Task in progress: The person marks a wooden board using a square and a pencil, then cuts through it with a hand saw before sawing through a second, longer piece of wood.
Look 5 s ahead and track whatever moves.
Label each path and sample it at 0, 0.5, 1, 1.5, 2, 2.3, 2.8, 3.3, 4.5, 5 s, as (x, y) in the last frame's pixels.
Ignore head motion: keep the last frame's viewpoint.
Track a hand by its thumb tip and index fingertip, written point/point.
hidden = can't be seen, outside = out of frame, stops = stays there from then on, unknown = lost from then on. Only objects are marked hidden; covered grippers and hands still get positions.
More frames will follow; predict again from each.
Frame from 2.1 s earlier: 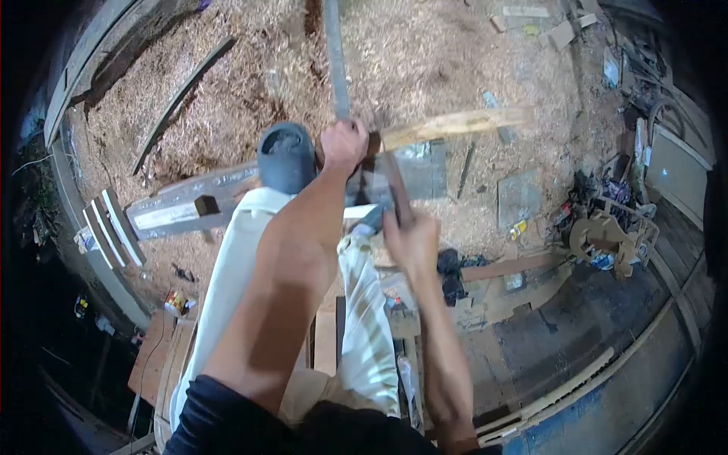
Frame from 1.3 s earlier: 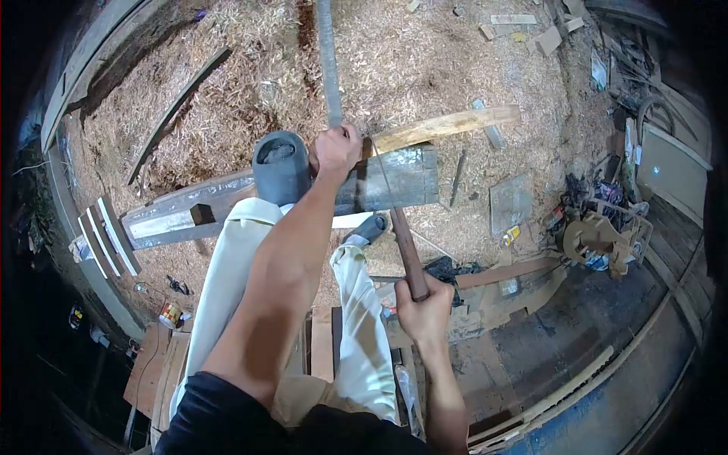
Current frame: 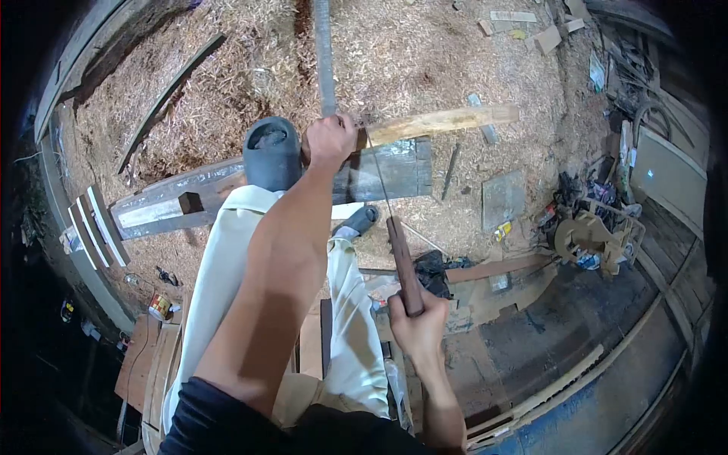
hand saw with wooden handle: (392, 221) (370, 146) (372, 147) (380, 169) (377, 153) (377, 158) (375, 171) (413, 145) (377, 172) (381, 190)
long pale wooden board: (369, 135) (367, 140) (361, 137) (364, 134) (361, 140) (360, 141) (358, 148) (356, 145) (372, 135) (374, 137)
left hand: (344, 114)/(339, 129) (344, 114)/(337, 128) (345, 112)/(342, 128) (344, 112)/(339, 128) (344, 115)/(339, 128) (340, 117)/(336, 131) (342, 122)/(339, 131) (364, 158)/(352, 137) (358, 138)/(345, 134) (362, 142)/(349, 134)
right hand: (396, 292)/(399, 289) (373, 197)/(377, 206) (382, 206)/(384, 213) (385, 227)/(394, 234) (392, 223)/(390, 230) (390, 218)/(391, 224) (392, 211)/(393, 212) (416, 210)/(416, 226) (391, 238)/(393, 235) (388, 244)/(388, 243)

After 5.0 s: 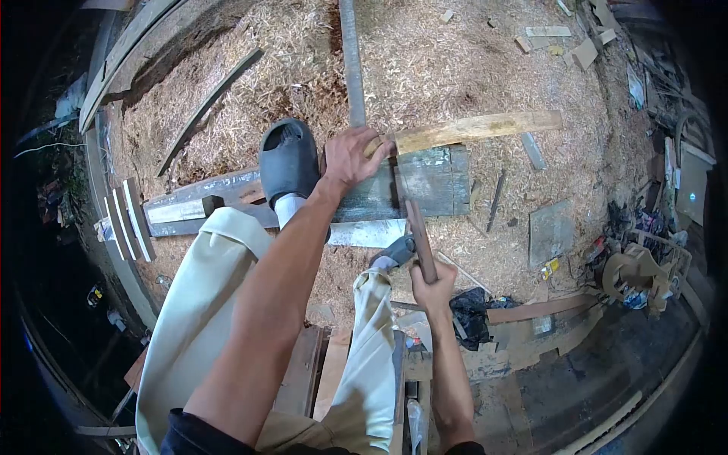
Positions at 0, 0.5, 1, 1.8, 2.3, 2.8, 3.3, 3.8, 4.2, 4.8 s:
hand saw with wooden handle: (408, 202) (410, 193) (418, 220) (391, 135) (398, 178) (406, 186) (409, 236) (400, 174) (399, 182) (395, 160)
long pale wooden board: (402, 142) (392, 143) (394, 142) (395, 144) (380, 145) (392, 144) (395, 148) (398, 136) (388, 135) (389, 136)
left hand: (388, 146)/(374, 139) (389, 146)/(374, 143) (388, 143)/(372, 142) (374, 125)/(366, 138) (374, 118)/(369, 130) (373, 115)/(370, 127) (373, 120)/(369, 137) (366, 109)/(361, 129) stops
right hand: (413, 266)/(414, 265) (416, 268)/(417, 268) (419, 285)/(421, 284) (397, 201)/(399, 201) (401, 250)/(406, 264) (414, 259)/(415, 265) (403, 318)/(404, 318) (402, 252)/(406, 258) (401, 288)/(408, 300) (398, 237)/(409, 255)

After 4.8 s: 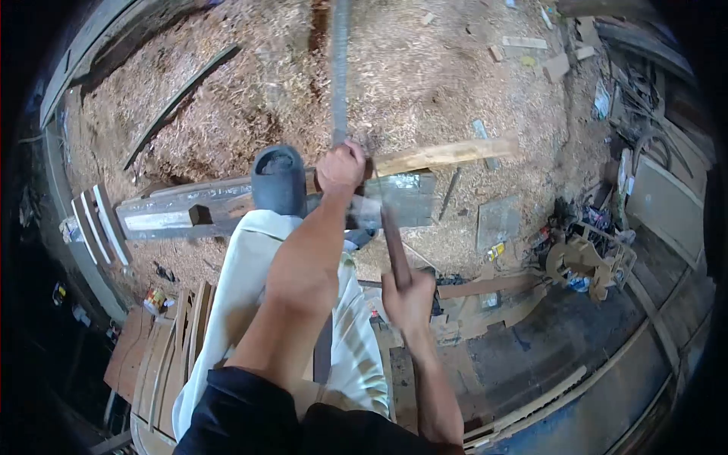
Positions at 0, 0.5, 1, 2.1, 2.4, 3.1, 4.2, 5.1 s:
hand saw with wooden handle: (386, 210) (370, 147) (386, 205) (381, 192) (378, 186) (376, 169) (377, 177) (381, 195)
long pale wooden board: (371, 166) (372, 171) (373, 171) (372, 182) (372, 175) (372, 172) (371, 179) (374, 173)
right hand: (389, 271)/(394, 281) (371, 192)/(376, 201) (386, 258)/(392, 266) (378, 245)/(382, 251) (378, 238)/(383, 245) (371, 218)/(377, 228) (371, 220)/(377, 229) (375, 246)/(380, 250)

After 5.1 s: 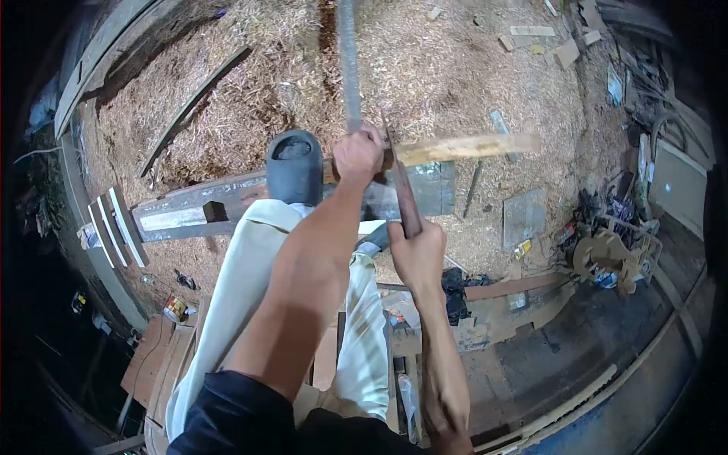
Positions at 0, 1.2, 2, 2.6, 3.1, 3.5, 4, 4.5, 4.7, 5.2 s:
hand saw with wooden handle: (399, 171) (387, 138) (396, 152) (392, 156) (392, 163) (411, 206) (405, 200) (392, 167) (396, 172) (438, 190)
left hand: (367, 126)/(363, 145) (362, 123)/(362, 143) (359, 121)/(361, 140) (362, 122)/(362, 139) (361, 121)/(360, 144) (362, 120)/(362, 141) (362, 124)/(364, 145) (363, 126)/(363, 147) (360, 127)/(359, 146) (383, 178)/(377, 150)
right hand: (395, 226)/(401, 231) (390, 189)/(396, 199) (401, 201)/(405, 212) (395, 212)/(401, 223) (397, 223)/(399, 222) (419, 287)/(423, 291) (407, 262)/(413, 270) (394, 227)/(396, 230) (399, 230)/(400, 232) (436, 248)/(435, 253)

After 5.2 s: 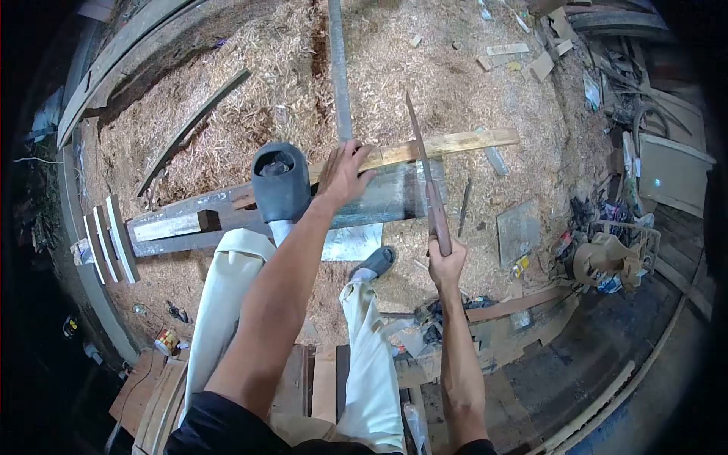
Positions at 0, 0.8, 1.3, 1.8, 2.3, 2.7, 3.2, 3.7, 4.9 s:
hand saw with wooden handle: (429, 180) (430, 178) (429, 177) (521, 192) (621, 100) outside (477, 101) (439, 109) (386, 185)
long pale wooden board: (377, 157) (377, 177) (376, 172) (418, 98) (397, 42) (354, 29) (383, 171) (378, 173) (385, 163)
left hand: (375, 173)/(368, 147) (376, 174)/(371, 161) (377, 188)/(373, 161) (441, 107)/(425, 83) outside (308, 122)/(278, 86) (340, 180)/(347, 166) (366, 177)/(358, 165) (370, 161)/(363, 157)
right hand: (433, 238)/(432, 245) (435, 236)/(435, 246) (430, 235)/(427, 242) (465, 221)/(477, 212) (494, 169)/(565, 132) (514, 137)/(540, 103) (471, 184)/(479, 164) (448, 173)/(450, 149) (394, 248)/(396, 253)

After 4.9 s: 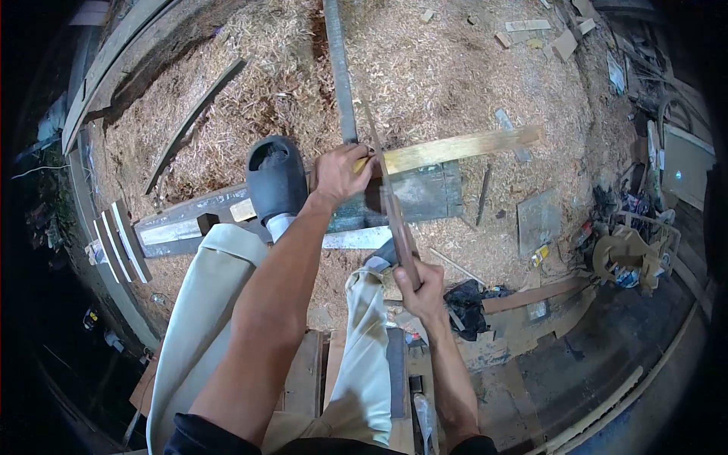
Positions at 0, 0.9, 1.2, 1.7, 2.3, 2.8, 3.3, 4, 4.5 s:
hand saw with wooden handle: (388, 193) (403, 220) (388, 174) (391, 190) (399, 218) (391, 195) (381, 161) (408, 244) (379, 146)
long pale wooden board: (390, 162) (388, 162) (386, 161) (377, 161) stops
left hand: (373, 161)/(365, 155) (376, 157)/(368, 156) (356, 128)/(354, 146) (347, 130)/(346, 147) (345, 130)/(346, 147) (349, 132)/(349, 148) (350, 137)/(348, 151) (344, 132)/(346, 148) (343, 131)/(344, 150)
right hand: (396, 269)/(400, 270) (415, 283)/(413, 280) (397, 223)/(399, 236) (407, 244)/(406, 267) (414, 278)/(412, 309) (398, 250)/(396, 259) (392, 211)/(397, 227) (423, 311)/(425, 340) (389, 201)/(391, 219)

